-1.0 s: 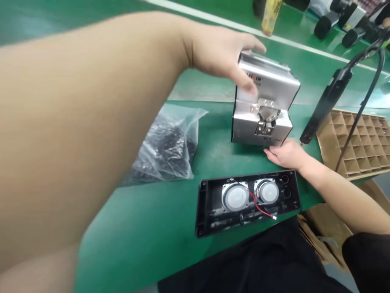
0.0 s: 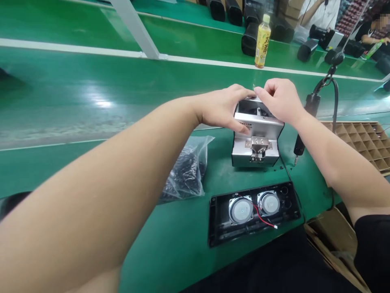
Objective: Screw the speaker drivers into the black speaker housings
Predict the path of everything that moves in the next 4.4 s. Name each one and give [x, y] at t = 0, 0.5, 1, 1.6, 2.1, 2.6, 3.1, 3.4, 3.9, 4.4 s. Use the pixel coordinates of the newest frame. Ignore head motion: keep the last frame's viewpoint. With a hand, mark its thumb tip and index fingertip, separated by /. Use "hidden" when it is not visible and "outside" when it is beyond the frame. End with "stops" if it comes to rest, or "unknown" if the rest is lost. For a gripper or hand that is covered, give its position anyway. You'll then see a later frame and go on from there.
silver screw feeder machine: [258, 133] [258, 129] [259, 128] [257, 128] [256, 127] [249, 122] [256, 128] [258, 133] [260, 134] [261, 136]
left hand: [249, 135]/[255, 96] [252, 132]/[257, 92] [257, 131]/[256, 91] [257, 131]/[254, 91] [258, 129]/[253, 91] [247, 122]/[250, 88] [252, 129]/[252, 92] [250, 131]/[256, 98] [250, 134]/[259, 101] [251, 134]/[259, 102]
right hand: [256, 91]/[267, 102] [294, 121]/[286, 126] [273, 164]/[276, 162] [290, 163]/[288, 166] [284, 109]/[278, 113] [294, 171]/[289, 172] [271, 164]/[264, 164] [262, 176]/[257, 167] [271, 169]/[263, 170] [281, 166]/[271, 165]

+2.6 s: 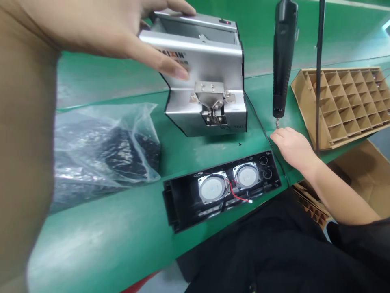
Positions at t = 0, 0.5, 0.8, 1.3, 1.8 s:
silver screw feeder machine: [201, 75] [212, 83] [216, 91] [220, 93] [222, 95]
left hand: [185, 70]/[189, 11] [192, 80]/[193, 17] [195, 86]/[203, 29] [198, 91]/[209, 35] [201, 91]/[210, 38]
right hand: [276, 139]/[271, 140] [247, 133]/[241, 134] [239, 148]/[232, 139] [250, 139]/[241, 141] [262, 135]/[249, 135]

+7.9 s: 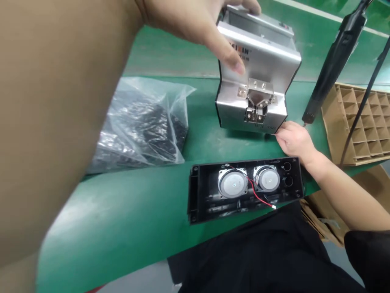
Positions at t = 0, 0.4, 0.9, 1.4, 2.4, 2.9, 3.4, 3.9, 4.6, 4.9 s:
silver screw feeder machine: hidden [256, 77] [253, 79] [257, 91] [276, 96] stops
clear plastic bag of black screws: [141, 126] [141, 126] [141, 126] [141, 126] [141, 126] [141, 126] [141, 126] [141, 126] [127, 81] [135, 76]
right hand: [275, 133]/[268, 135] [268, 137]/[258, 137] [272, 141]/[266, 143] [307, 85]/[290, 85] [328, 179]/[316, 169] [310, 86]/[295, 86] [278, 102]/[282, 95] [286, 110]/[286, 98] [342, 168]/[339, 170] [337, 145]/[330, 143]

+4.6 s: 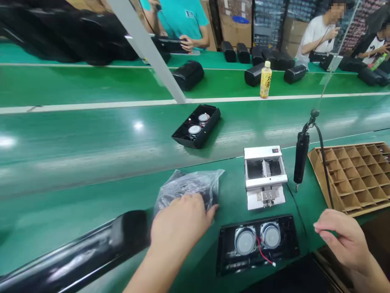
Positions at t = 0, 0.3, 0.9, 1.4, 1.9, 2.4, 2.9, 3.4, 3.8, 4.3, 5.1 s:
clear plastic bag of black screws: [189, 189] [187, 195] [235, 194] [317, 193] [329, 177] [329, 168] [328, 168] [328, 167] [327, 166] [324, 165] [328, 167]
left hand: [212, 204]/[198, 210] [179, 200]/[170, 219] unknown
right hand: [320, 230]/[314, 234] [309, 212]/[303, 210] [292, 207]/[278, 160] [342, 177]/[319, 169] [338, 140]/[343, 154] [322, 132]/[323, 144] [315, 129]/[321, 144] [310, 127]/[325, 143] [306, 126]/[318, 141] [302, 126]/[316, 142] [306, 128]/[318, 144]

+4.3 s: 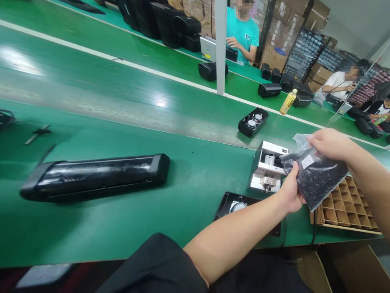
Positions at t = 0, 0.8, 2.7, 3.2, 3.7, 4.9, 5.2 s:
clear plastic bag of black screws: [314, 172] [317, 173] [283, 169] [229, 159] [203, 162] [197, 162] [205, 156]
left hand: [295, 161]/[312, 172] [297, 162]/[312, 174] [297, 177]/[283, 163] [202, 172]/[213, 160] [196, 177]/[200, 170] [193, 158]/[191, 154] [211, 164]/[213, 161]

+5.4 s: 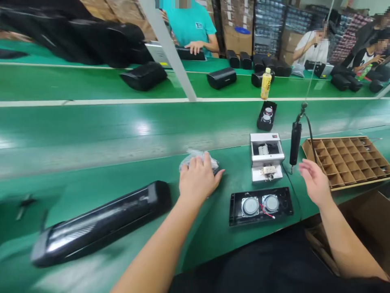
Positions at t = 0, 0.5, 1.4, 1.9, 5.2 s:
black electric screwdriver: [295, 143] [297, 143] [295, 133] [287, 137] hidden
black speaker housing with two drivers: [261, 206] [261, 206] [250, 215] [244, 220] [247, 219]
left hand: [221, 170]/[206, 156] [212, 178]/[195, 168] [232, 240]/[222, 210] [220, 250]/[209, 215] [253, 246]/[230, 203]
right hand: [302, 168]/[300, 161] [297, 141]/[295, 140] [314, 148]/[298, 141] [309, 152]/[300, 145] unknown

